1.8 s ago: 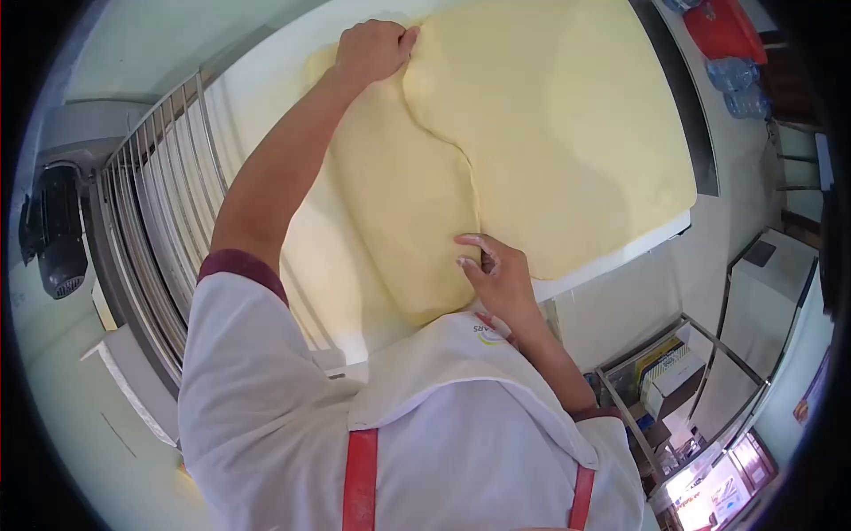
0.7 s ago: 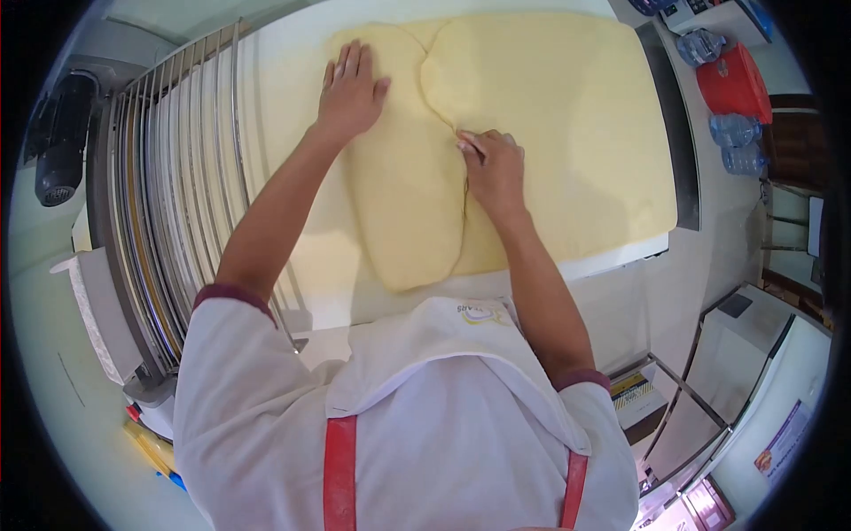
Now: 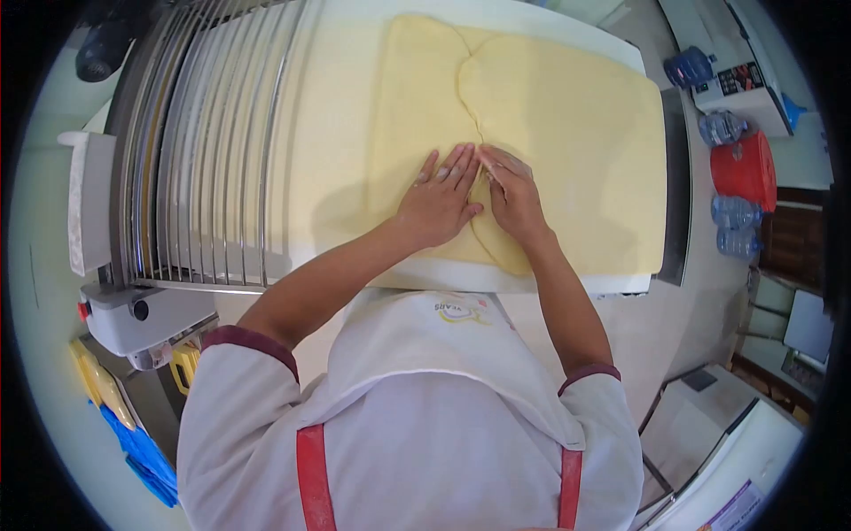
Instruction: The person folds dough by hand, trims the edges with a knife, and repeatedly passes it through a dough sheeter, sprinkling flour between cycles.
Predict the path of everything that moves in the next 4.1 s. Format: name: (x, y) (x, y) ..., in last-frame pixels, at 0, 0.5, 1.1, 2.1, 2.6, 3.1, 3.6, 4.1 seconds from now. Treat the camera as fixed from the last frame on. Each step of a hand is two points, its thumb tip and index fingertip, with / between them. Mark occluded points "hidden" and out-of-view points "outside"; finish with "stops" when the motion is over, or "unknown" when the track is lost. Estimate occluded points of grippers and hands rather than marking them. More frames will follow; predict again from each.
green-handled knife: hidden hidden hidden hidden (79, 369) (536, 58) (519, 116) (508, 82)
left hand: (480, 204)/(474, 156) (417, 201)/(396, 155) (207, 383)/(202, 346) (162, 277)/(165, 277) (107, 355)/(109, 334) (464, 90)/(449, 64) (481, 72)/(462, 78) (474, 67)/(459, 72)
right hand: (489, 176)/(480, 149) (469, 152)/(473, 121) (112, 354)/(97, 335) (111, 354)/(103, 352) (123, 351)/(105, 305) (529, 52)/(508, 49) (502, 118)/(495, 106) (517, 95)/(502, 70)

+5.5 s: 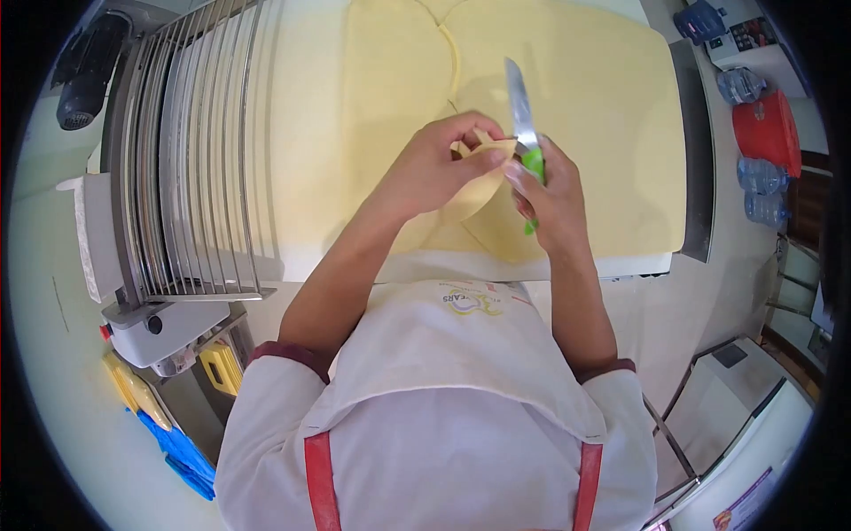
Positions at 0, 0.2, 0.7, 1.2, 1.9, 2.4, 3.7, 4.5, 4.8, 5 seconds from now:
green-handled knife: (527, 143) (519, 124) (518, 132) (470, 164) (427, 146) (479, 181) (539, 141) stops
small dough scrap: (465, 196) (467, 184) (433, 158) (429, 158) (420, 159) (432, 154) (378, 103) stops
small dough scrap: hidden hidden hidden hidden hidden (456, 147) (454, 228) (454, 209) (450, 206) (447, 207)
left hand: (502, 153)/(495, 147) (477, 161)/(475, 165) (441, 159)/(434, 160) (431, 155)/(426, 157) (426, 153)/(421, 156) (438, 150)/(426, 154) (447, 227)/(444, 199) (452, 196)/(453, 190) (447, 182)/(445, 173) (444, 181)/(445, 172)
right hand: (508, 165)/(512, 149) (491, 146)/(499, 129) (507, 156)/(508, 132) (484, 183)/(470, 157) (452, 161)/(433, 137) (501, 202)/(484, 176) (472, 255)/(471, 224) (457, 234)/(466, 211) (448, 229)/(456, 207) (443, 232)/(451, 215)

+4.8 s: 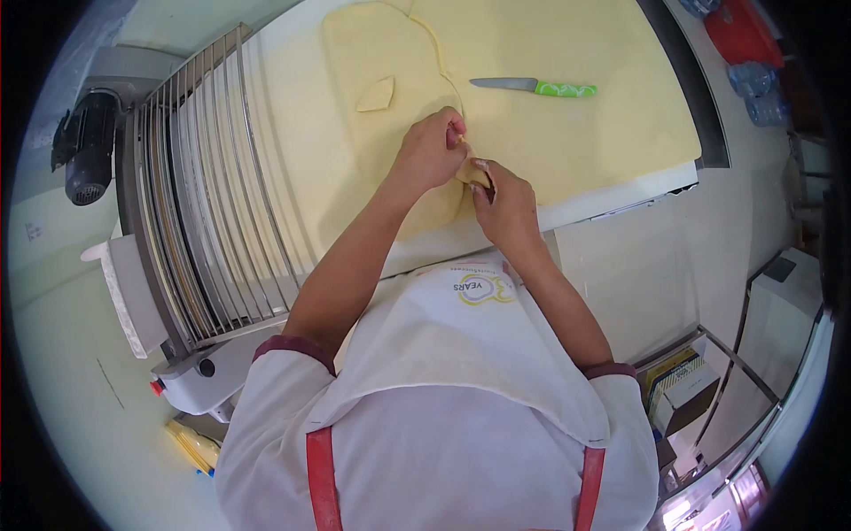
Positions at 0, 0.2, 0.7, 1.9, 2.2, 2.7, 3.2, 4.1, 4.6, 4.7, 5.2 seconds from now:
green-handled knife: (535, 86) (535, 86) (535, 86) (535, 86) (535, 86) (535, 86) (535, 86) (535, 86) (548, 80) (567, 60) (79, 349)
small dough scrap: (376, 96) (376, 96) (376, 96) (376, 96) (380, 93) (404, 12) (403, 5) hidden hidden hidden hidden
left hand: (462, 145)/(458, 138) (459, 146)/(457, 137) (457, 192)/(456, 146) (429, 180)/(422, 134) (370, 100)/(355, 81) (386, 10)/(384, 9) (396, 12)/outside (434, 12)/outside (398, 85)/(372, 52) (349, 168)/(322, 137) (238, 383)/(225, 374)
right hand: (476, 187)/(478, 165) (473, 193)/(476, 175) (485, 185)/(485, 176) (486, 198)/(477, 154) (466, 170)/(446, 126) outside outside (542, 32)/(528, 6) (565, 90)/(565, 82) (578, 71)/(574, 68) (63, 356)/(57, 351)

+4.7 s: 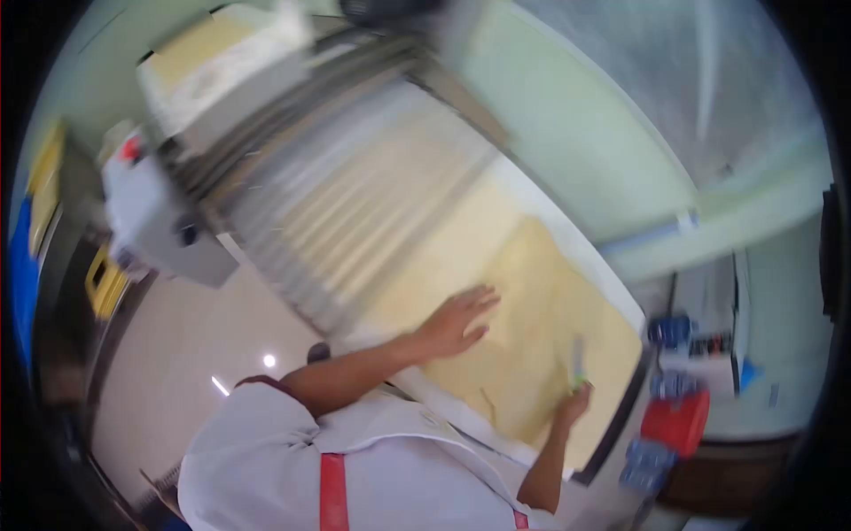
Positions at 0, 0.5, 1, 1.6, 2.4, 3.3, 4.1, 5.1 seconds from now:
large yellow dough sheet: (532, 342) (532, 342) (532, 342) (532, 342) (539, 373) (567, 352) (522, 334) (513, 333)
green-handled knife: (578, 377) (213, 15) (187, 40) (173, 101) stops
left hand: (484, 328)/(497, 300) (224, 306)/(226, 286) (235, 313)/(245, 308) (355, 350)/(365, 344) (641, 367)/(644, 352) (650, 333)/(649, 322) (562, 237)/(551, 238) (503, 315)/(503, 308)
right hand: (578, 387)/(576, 383) outside (190, 28)/(189, 18) (473, 266)/(502, 246) (587, 454)/(576, 449) (588, 458)/(606, 443) (473, 394)/(477, 370) (520, 230)/(545, 215)

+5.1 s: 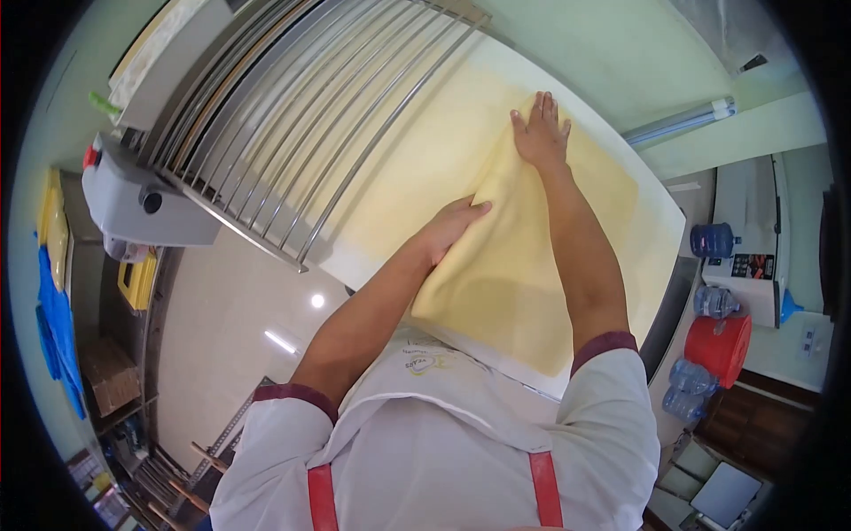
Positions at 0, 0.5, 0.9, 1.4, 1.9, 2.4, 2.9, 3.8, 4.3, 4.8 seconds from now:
large yellow dough sheet: (525, 239) (536, 241) (536, 241) (536, 241) (536, 241) (536, 241) (536, 241) (518, 233) (615, 114) (534, 203)
left hand: (495, 216)/(500, 208) (462, 261)/(453, 225) (421, 323)/(438, 289) (411, 327)/(426, 282) (467, 252)/(466, 201) (459, 249)/(457, 202) (458, 271)/(452, 259) (457, 274)/(440, 270) (588, 152)/(575, 104) (414, 235)/(422, 198)
right hand: (514, 114)/(544, 94) (487, 156)/(516, 129) (136, 54)/(136, 44) (148, 22)/(152, 19) (612, 408)/(613, 405) (553, 418)/(556, 407) (476, 320)/(495, 265) (541, 113)/(532, 106) (748, 200)/(749, 187) (593, 320)/(626, 294)

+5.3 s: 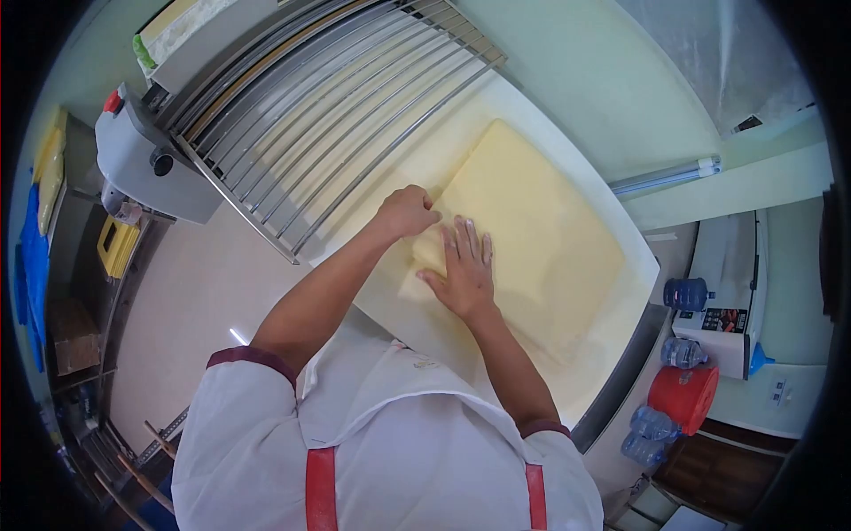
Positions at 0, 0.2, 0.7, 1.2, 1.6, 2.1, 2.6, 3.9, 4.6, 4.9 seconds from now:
left hand: (436, 218)/(422, 212) (437, 208)/(426, 213) (465, 214)/(461, 208) (422, 215)/(420, 209) (416, 223)/(413, 189) (426, 223)/(427, 190) (533, 308)/(550, 276) (559, 334)/(575, 306) (578, 351)/(593, 324) (575, 351)/(590, 322)
right hand: (427, 269)/(448, 228) (436, 259)/(448, 232) (485, 239)/(517, 210) (433, 211)/(465, 180) (450, 173)/(483, 149) (454, 163)/(489, 143) (569, 344)/(591, 339) (600, 313)/(595, 314) (590, 356)/(593, 344) (583, 349)/(594, 332)

